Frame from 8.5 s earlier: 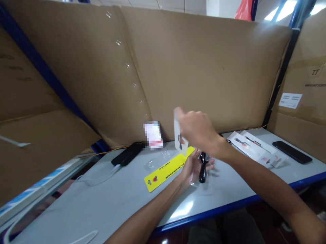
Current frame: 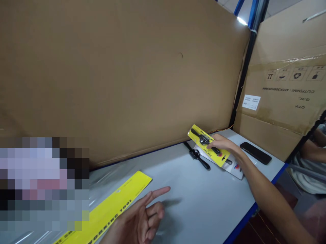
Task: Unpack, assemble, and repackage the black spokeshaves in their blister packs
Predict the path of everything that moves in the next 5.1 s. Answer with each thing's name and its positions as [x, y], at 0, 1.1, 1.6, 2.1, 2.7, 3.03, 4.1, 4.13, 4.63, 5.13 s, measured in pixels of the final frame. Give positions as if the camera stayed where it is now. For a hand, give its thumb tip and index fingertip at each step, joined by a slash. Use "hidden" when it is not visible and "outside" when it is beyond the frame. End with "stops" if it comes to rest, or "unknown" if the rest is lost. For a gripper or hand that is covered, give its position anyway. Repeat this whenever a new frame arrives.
yellow and white backing card: [209, 146] [206, 151] [205, 149] [209, 152] [197, 148] [196, 156] stops
black spokeshave: [196, 155] [196, 155] [196, 155] [196, 155] [196, 155] [196, 155] [190, 151] [191, 151] [193, 154] [185, 151]
clear plastic blister shell: [94, 195] [94, 195] [94, 195] [94, 195] [94, 195] [94, 195] [77, 201] [83, 194] [129, 206] [135, 209]
left hand: [159, 191]/[167, 187] [160, 194]/[167, 188] [158, 193]/[167, 189] [159, 193]/[167, 188] [160, 192]/[168, 192] [131, 191]/[134, 184] [104, 189]/[93, 177] [104, 187]/[92, 175] [127, 179]/[145, 167] [132, 180]/[154, 170]
right hand: [208, 148]/[208, 148] [204, 152]/[208, 151] [204, 150]/[206, 149] [212, 151]/[208, 149] [196, 155]/[198, 158] [187, 163]/[188, 168] [194, 167]/[191, 170] [195, 167]/[191, 171] [200, 168]/[195, 169] [196, 158]/[190, 157]

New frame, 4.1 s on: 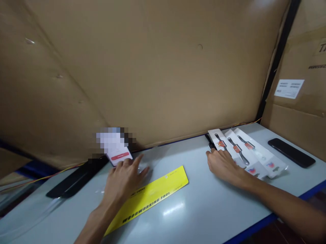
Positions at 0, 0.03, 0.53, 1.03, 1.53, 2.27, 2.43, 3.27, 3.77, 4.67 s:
black spokeshave: [211, 144] [212, 143] [208, 147] [193, 145] [204, 127] [183, 144] hidden [158, 181] [186, 156] [132, 161]
clear plastic blister shell: [133, 169] [136, 165] [161, 179] [165, 182] [167, 189] [171, 190] [175, 197] [174, 200] [167, 202] [173, 199]
left hand: [147, 165]/[141, 155] [147, 163]/[141, 154] [160, 160]/[173, 152] [164, 161]/[179, 156] [170, 165]/[184, 162] [172, 167]/[182, 159] [174, 168]/[182, 159] [177, 169]/[188, 162] [176, 168]/[189, 161] [172, 168]/[179, 158]
right hand: [214, 158]/[211, 161] [215, 159]/[212, 162] [220, 161]/[215, 161] [216, 150]/[210, 149] [227, 123]/[228, 123] [222, 128]/[219, 134] [201, 164]/[193, 164] [172, 213]/[187, 200] [216, 126]/[219, 134] [200, 146]/[210, 156]

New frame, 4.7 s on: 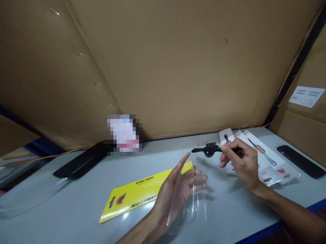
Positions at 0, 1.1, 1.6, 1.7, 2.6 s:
black spokeshave: [211, 150] [191, 178] [203, 189] [207, 192] [195, 181]
clear plastic blister shell: [191, 193] [190, 188] [195, 206] [203, 207] [193, 191]
yellow and white backing card: [145, 191] [145, 191] [145, 191] [145, 191] [141, 110]
left hand: [185, 162]/[190, 153] [185, 164]/[194, 155] [194, 168]/[211, 163] [197, 170]/[214, 167] [189, 167]/[203, 165]
right hand: [221, 144]/[228, 155] [195, 197]/[191, 185] [232, 134]/[226, 130] [216, 135]/[211, 134] [164, 118]/[171, 121]

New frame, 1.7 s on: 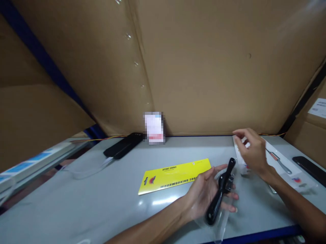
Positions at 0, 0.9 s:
black spokeshave: [224, 184] [214, 174]
clear plastic blister shell: [220, 197] [212, 182]
yellow and white backing card: [175, 177] [199, 110]
left hand: [217, 164]/[229, 165] [210, 161]/[220, 162]
right hand: [235, 136]/[231, 135] [203, 117]/[205, 120]

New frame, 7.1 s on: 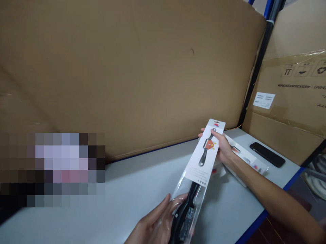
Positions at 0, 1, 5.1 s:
black spokeshave: [185, 216] [176, 234] hidden
clear plastic blister shell: [185, 209] [174, 234] [137, 235]
yellow and white backing card: [205, 153] [196, 174] [140, 230]
left hand: [177, 194]/[194, 198] [175, 191]/[197, 199] [139, 203]/[159, 191]
right hand: [210, 129]/[203, 130] [200, 142]/[201, 135] [184, 159]/[179, 155]

